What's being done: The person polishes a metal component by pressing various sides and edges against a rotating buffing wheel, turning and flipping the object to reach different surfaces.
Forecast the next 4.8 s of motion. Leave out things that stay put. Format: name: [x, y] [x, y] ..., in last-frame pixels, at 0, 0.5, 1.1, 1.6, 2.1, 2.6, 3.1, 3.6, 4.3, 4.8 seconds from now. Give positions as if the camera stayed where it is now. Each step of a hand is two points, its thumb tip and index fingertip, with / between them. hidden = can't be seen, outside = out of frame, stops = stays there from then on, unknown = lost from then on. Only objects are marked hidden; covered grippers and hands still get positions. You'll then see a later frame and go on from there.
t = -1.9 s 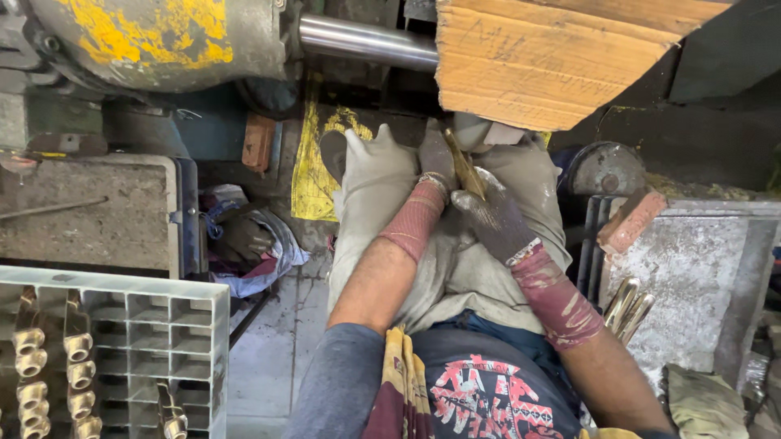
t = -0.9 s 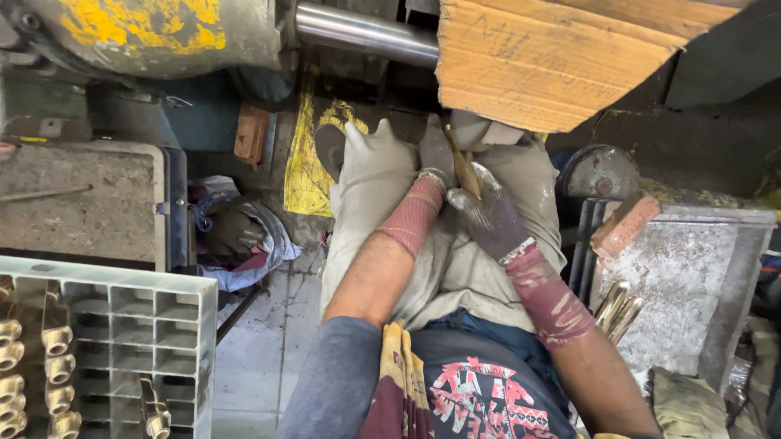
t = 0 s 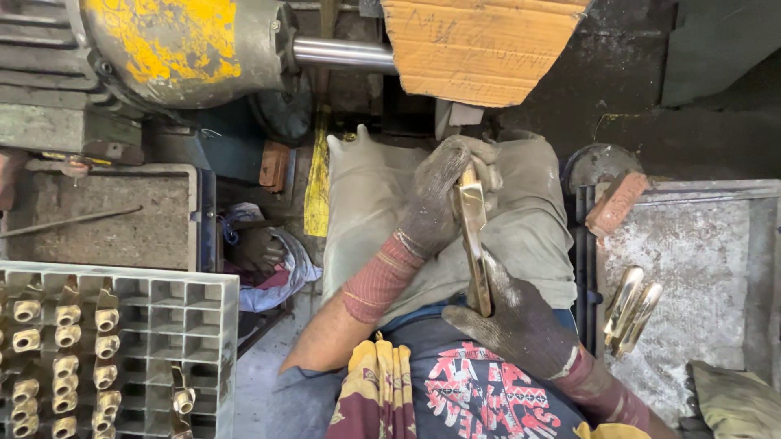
brass faucet spout: [473, 239] [472, 243] [471, 243] [472, 245] [474, 244] [472, 242] [477, 238] [483, 231] [459, 194] [446, 182]
left hand: [458, 149]/[489, 157] [461, 149]/[490, 158] [463, 154]/[491, 161] [466, 155]/[495, 166] [478, 165]/[493, 169] [460, 157]/[488, 163] [443, 154]/[463, 162] [458, 260]/[455, 243] [423, 134]/[454, 174] [407, 136]/[459, 148]
right hand: [448, 320]/[472, 247] [445, 324]/[477, 252] [444, 319]/[478, 246] [444, 317]/[477, 247] [447, 310]/[478, 245] [451, 310]/[480, 246] [483, 292]/[488, 235] [462, 244]/[446, 244] [446, 239]/[442, 221] [432, 216]/[450, 181]

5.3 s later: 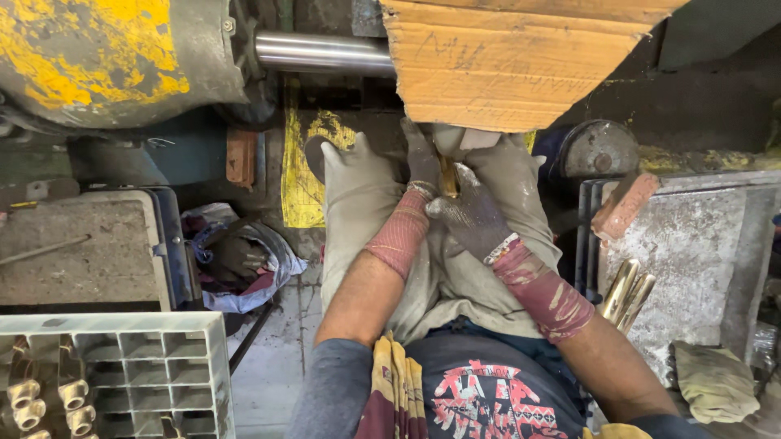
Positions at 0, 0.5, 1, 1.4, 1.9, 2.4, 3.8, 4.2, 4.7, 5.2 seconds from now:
brass faucet spout: [448, 176] [447, 175] [449, 179] [449, 181] [423, 169] [460, 286] [481, 285] [478, 284] [477, 288] [443, 208]
left hand: [404, 119]/[438, 112] [406, 119]/[453, 111] [404, 124]/[442, 114] [407, 133]/[428, 116] [377, 120]/[409, 123] [437, 200]/[482, 197] [469, 203]/[511, 199] [470, 203]/[511, 204] [478, 205]/[516, 214] [413, 138]/[462, 166]
right hand: [431, 205]/[452, 168] [433, 211]/[436, 205] [430, 210]/[449, 164] [429, 198]/[436, 176] [428, 227]/[427, 191] [453, 374]/[443, 317] [459, 371]/[462, 304] [457, 372]/[458, 294] [461, 368]/[449, 310] [440, 272]/[416, 253]

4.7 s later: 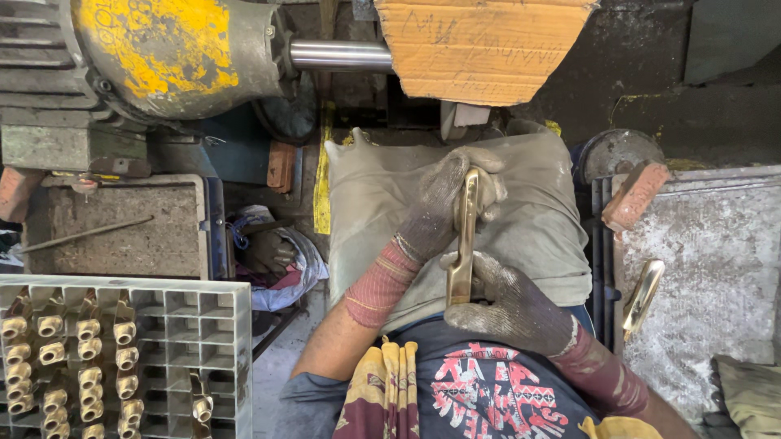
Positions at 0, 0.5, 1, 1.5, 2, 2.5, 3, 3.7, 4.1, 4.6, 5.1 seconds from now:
brass faucet spout: [465, 238] [445, 186] [441, 172] [439, 172] [437, 202] [458, 258] [464, 255] [474, 208] [463, 164] [460, 152] [461, 152]
left hand: [459, 154]/[496, 166] [419, 128]/[467, 158] [427, 123]/[472, 148] [427, 129]/[469, 158] [411, 133]/[462, 157] [424, 168]/[490, 169] [441, 159]/[502, 160] [420, 152]/[445, 149] [411, 116]/[438, 144] [419, 118]/[441, 141] [423, 120]/[445, 140]
right hand: [453, 318]/[444, 268] [436, 232]/[418, 222] [414, 224]/[408, 188] [412, 221]/[411, 188] [425, 250]/[431, 250] [447, 348]/[437, 306] [447, 350]/[437, 306] [483, 252]/[491, 210] [468, 193]/[476, 162] [458, 175]/[470, 169] [460, 175]/[469, 169]

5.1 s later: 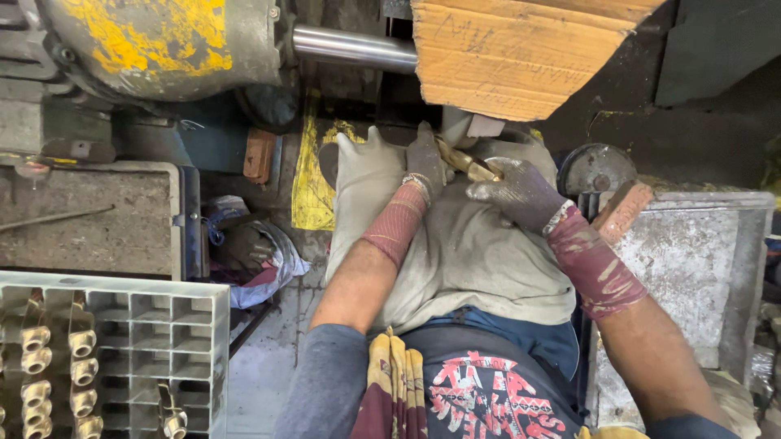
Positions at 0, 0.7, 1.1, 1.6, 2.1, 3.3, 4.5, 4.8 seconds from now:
brass faucet spout: [465, 162] [480, 261] [472, 236] [454, 184] [456, 175] [440, 192] [427, 257] [432, 260]
left hand: [423, 122]/[445, 144] [473, 157]/[496, 190] [439, 146]/[484, 181] [417, 124]/[466, 137] [416, 120]/[468, 143] [394, 125]/[428, 137] [412, 169]/[447, 193] [422, 173]/[456, 198]
right hand: [471, 191]/[477, 183] [475, 338]/[468, 309] [478, 295]/[449, 267] [458, 232]/[449, 219] [465, 193]/[450, 202] [461, 248]/[439, 231] [639, 339]/[651, 314] [600, 410]/[596, 386]

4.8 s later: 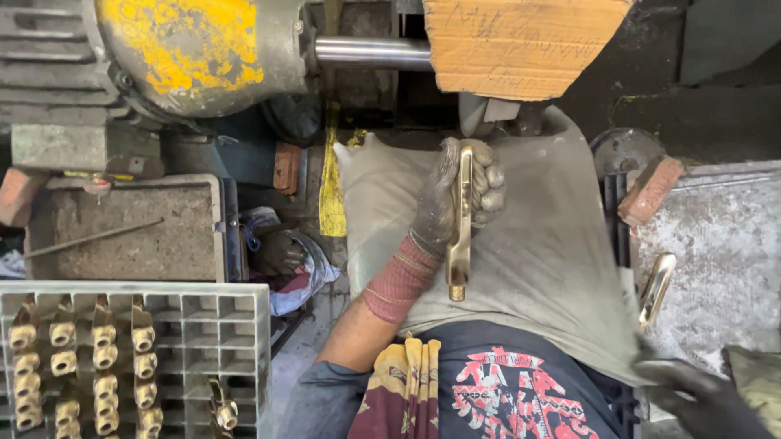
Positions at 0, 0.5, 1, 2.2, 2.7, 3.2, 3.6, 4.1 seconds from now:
brass faucet spout: [461, 223] [449, 236] [426, 243] [489, 235] [518, 217] [528, 212] [504, 199] [438, 214]
reddish polishing compound bar: [649, 190] [649, 190] [649, 190] [649, 190] [649, 190] [649, 190] [649, 190] [621, 176]
left hand: [446, 140]/[481, 161] [439, 152]/[473, 174] [412, 161]/[447, 183] [474, 149]/[513, 169] [499, 135]/[515, 143] [454, 160]/[498, 167] [434, 157]/[458, 168] [370, 188]/[393, 196]
right hand: [653, 390]/[646, 367] [604, 349]/[601, 327] [627, 326]/[629, 311] [619, 317]/[618, 307] [593, 266]/[549, 244] [577, 251]/[582, 219] [623, 187]/[630, 173] [612, 179]/[639, 169]

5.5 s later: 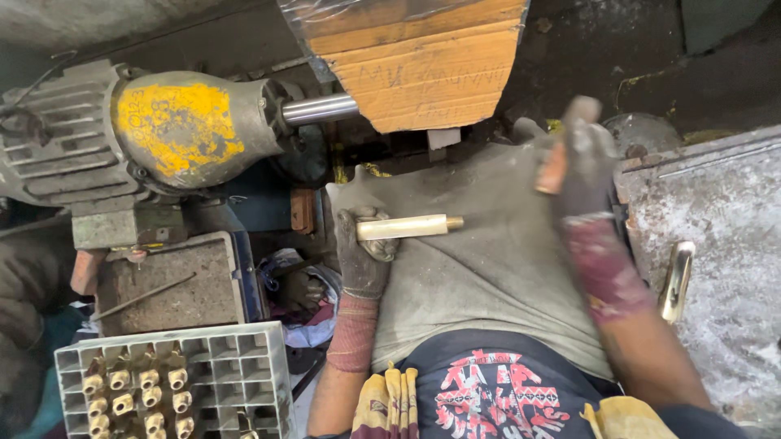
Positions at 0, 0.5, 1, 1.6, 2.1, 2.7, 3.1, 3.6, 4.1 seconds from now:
brass faucet spout: [408, 227] [432, 226] [427, 216] [421, 186] [427, 178] [439, 169] [430, 178] [425, 182] [433, 179]
reddish polishing compound bar: [555, 165] [651, 177] [646, 192] stops
left hand: [336, 215]/[368, 213] [355, 216]/[385, 211] [337, 222]/[386, 209] [390, 193]/[394, 184] [396, 179]/[399, 165] [412, 168]/[412, 153] [402, 181]/[405, 165] [397, 183]/[401, 167] [399, 173]/[405, 164]
right hand: [564, 135]/[572, 123] [617, 177]/[685, 172] [496, 190]/[473, 195] [458, 161]/[441, 171] [458, 150]/[442, 162] [470, 149]/[456, 157] [465, 147]/[448, 158] [460, 156]/[445, 158] [449, 171]/[450, 166]

